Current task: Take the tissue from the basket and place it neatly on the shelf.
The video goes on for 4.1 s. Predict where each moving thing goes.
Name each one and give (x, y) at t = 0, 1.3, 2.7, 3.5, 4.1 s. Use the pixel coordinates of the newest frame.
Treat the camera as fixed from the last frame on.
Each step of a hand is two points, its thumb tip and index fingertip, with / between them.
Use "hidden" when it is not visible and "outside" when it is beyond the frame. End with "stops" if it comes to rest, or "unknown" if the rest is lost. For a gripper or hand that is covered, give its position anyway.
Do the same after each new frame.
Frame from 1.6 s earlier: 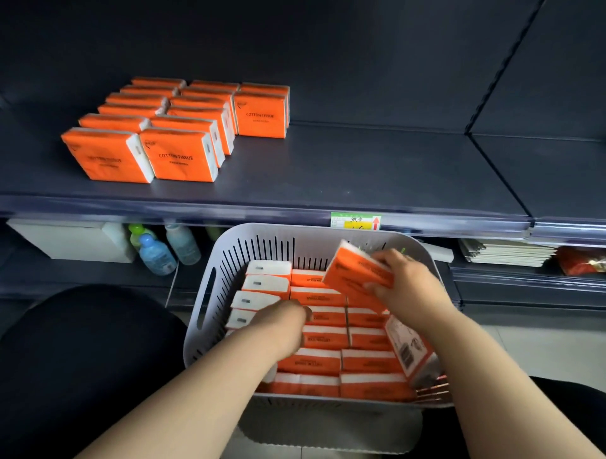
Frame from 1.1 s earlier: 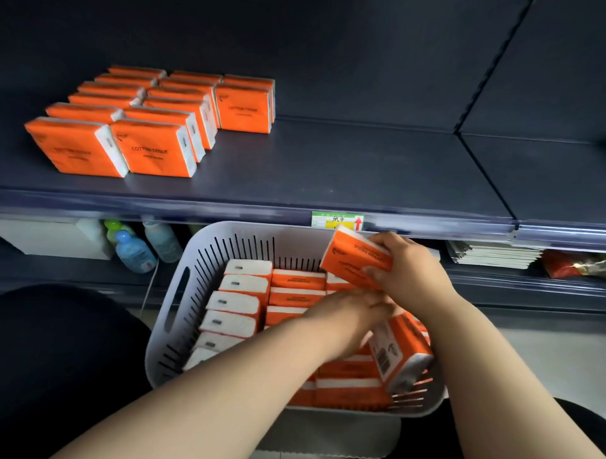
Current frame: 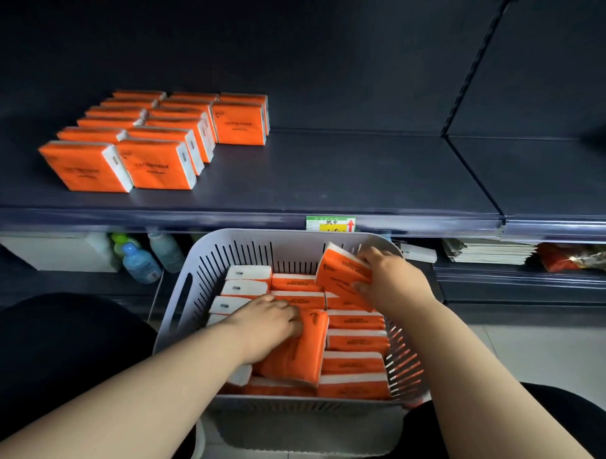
orange tissue pack: (345, 274) (342, 295) (340, 216) (240, 118) (230, 119)
orange tissue pack: (295, 346) (294, 305) (251, 229) (245, 160) (250, 155)
left hand: (283, 327)/(300, 324) (269, 305)/(278, 283) (233, 228)/(232, 196) (226, 146)/(232, 133) (224, 133)/(235, 132)
right hand: (354, 279)/(356, 251) (358, 299)/(352, 286) (359, 234)/(357, 206) (256, 112)/(252, 105) (250, 114)/(247, 104)

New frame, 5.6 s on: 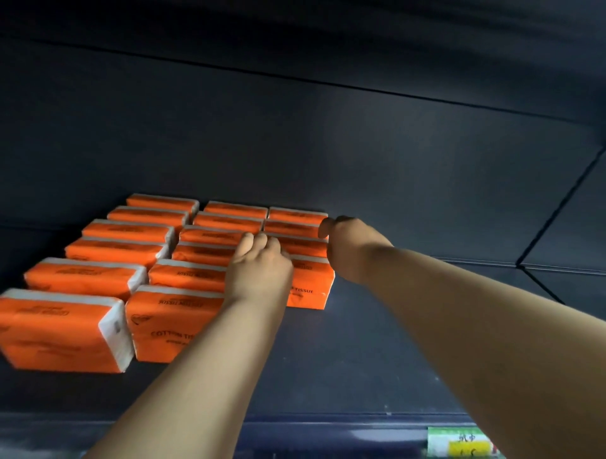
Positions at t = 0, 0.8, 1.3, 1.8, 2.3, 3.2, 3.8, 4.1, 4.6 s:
orange tissue pack: (303, 281) (305, 277) (282, 265) stops
left hand: (273, 259)/(280, 244) (290, 276)/(304, 249) outside/(369, 433) outside outside outside outside outside outside
right hand: (343, 245)/(324, 232) (354, 265)/(332, 249) outside/(428, 442) outside outside outside outside outside outside

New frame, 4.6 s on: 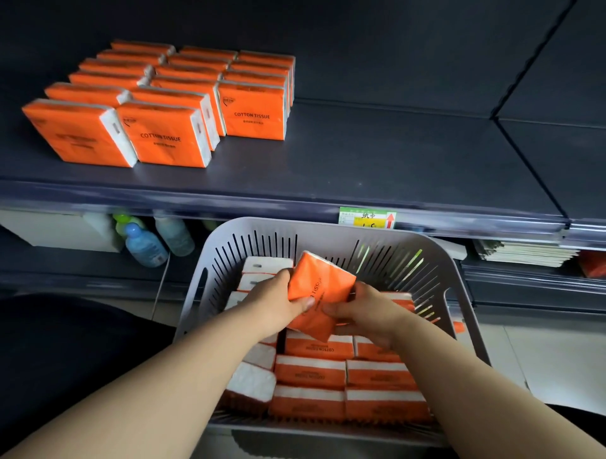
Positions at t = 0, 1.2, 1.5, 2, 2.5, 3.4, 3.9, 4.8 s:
orange tissue pack: (319, 294) (302, 281) (301, 284) (286, 252) (277, 192) (261, 164) (256, 152) (251, 146)
orange tissue pack: hidden (372, 294) (354, 308) (365, 227) (277, 100) (242, 117) (242, 109) (241, 106)
left hand: (315, 299)/(298, 282) (298, 273)/(284, 240) (298, 280)/(293, 258) (271, 245)/(280, 223) (251, 183)/(263, 157) (235, 151)/(239, 125) (226, 128)/(240, 108) (225, 120)/(234, 97)
right hand: (319, 312)/(324, 296) (390, 286)/(375, 273) (368, 302)/(354, 276) (387, 240)/(379, 210) (306, 94)/(294, 81) (258, 115)/(252, 95) (260, 117)/(249, 92) (266, 99)/(245, 85)

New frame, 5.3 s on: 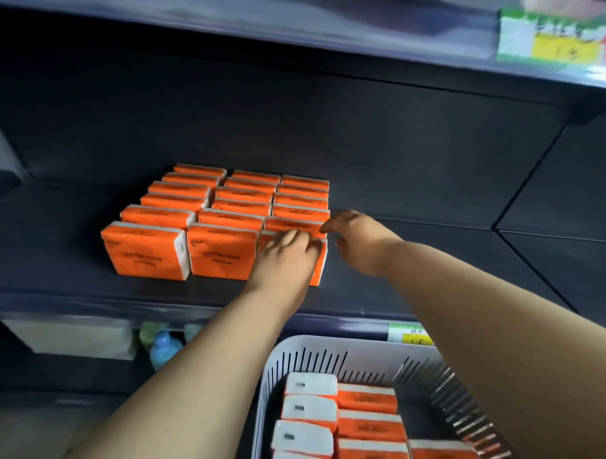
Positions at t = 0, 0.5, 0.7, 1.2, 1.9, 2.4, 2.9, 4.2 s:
orange tissue pack: (301, 258) (288, 258) stops
orange tissue pack: (442, 450) (442, 450) (442, 450) (442, 450) (442, 450) (448, 452) (463, 427) (475, 410)
orange tissue pack: outside outside outside outside outside outside outside (427, 436)
left hand: (313, 261)/(320, 236) (350, 344)/(356, 300) (353, 385)/(355, 340) (350, 449)/(351, 416) outside outside/(420, 457) outside/(430, 447) (395, 417)/(398, 367)
right hand: (340, 241)/(316, 223) (415, 318)/(391, 295) (432, 372)/(406, 346) (432, 448)/(409, 418) outside/(440, 440) (450, 450)/(446, 435) (479, 426)/(460, 396) (464, 403)/(448, 365)

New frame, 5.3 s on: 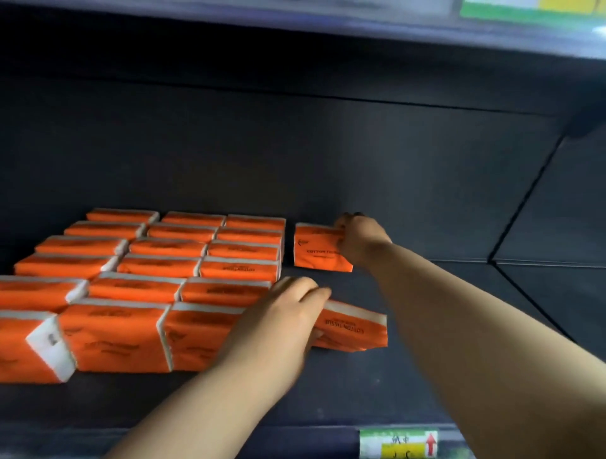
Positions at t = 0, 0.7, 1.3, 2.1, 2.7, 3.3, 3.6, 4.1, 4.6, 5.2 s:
orange tissue pack: (322, 248) (312, 243) (315, 228) stops
orange tissue pack: (347, 326) (348, 319) (335, 259) (316, 255) (318, 259) (308, 254) stops
left hand: (314, 318)/(338, 273) (309, 314)/(336, 269) (332, 248)/(330, 225) (294, 230)/(295, 220) (301, 226)/(296, 212) (318, 269)/(314, 228) (343, 350)/(330, 291) outside outside outside
right hand: (347, 237)/(335, 222) (333, 233)/(327, 215) (350, 215)/(348, 200) (353, 236)/(344, 230) (348, 244)/(336, 221) (361, 266)/(338, 225) (364, 335)/(335, 281) outside outside outside

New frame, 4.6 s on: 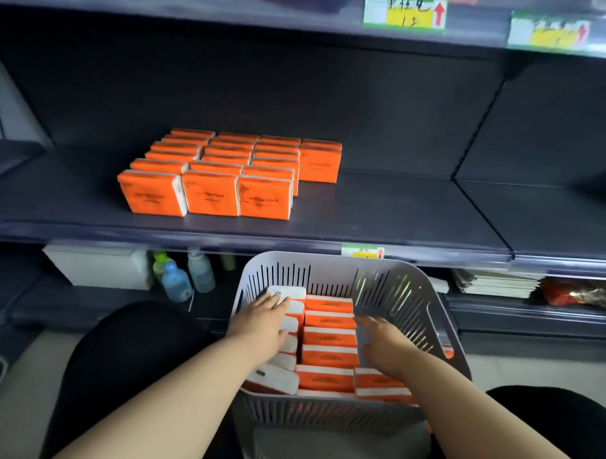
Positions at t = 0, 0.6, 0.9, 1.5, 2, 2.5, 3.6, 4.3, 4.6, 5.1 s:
orange tissue pack: (377, 379) (377, 379) (377, 379) (389, 374) (391, 330) (346, 327) (372, 217) (334, 160) (325, 166) (317, 169)
orange tissue pack: (383, 395) (383, 395) (383, 395) (383, 395) (382, 366) (324, 346) (341, 246) (336, 195) (339, 199) (333, 195)
left hand: (289, 320)/(292, 287) (310, 333)/(313, 301) (315, 338)/(320, 308) (361, 396)/(362, 379) (352, 362)/(355, 347) (304, 333)/(308, 315) (322, 239)/(331, 213) (319, 196)/(325, 174) (314, 211)/(324, 188) (310, 195)/(325, 171)
right hand: (365, 344)/(352, 312) (356, 345)/(351, 327) (391, 370)/(384, 363) (401, 367)/(392, 354) (411, 321)/(404, 321) (354, 320)/(354, 312) (380, 243)/(389, 222) (350, 157)/(346, 145) (343, 161)/(338, 150) (338, 164)/(338, 156)

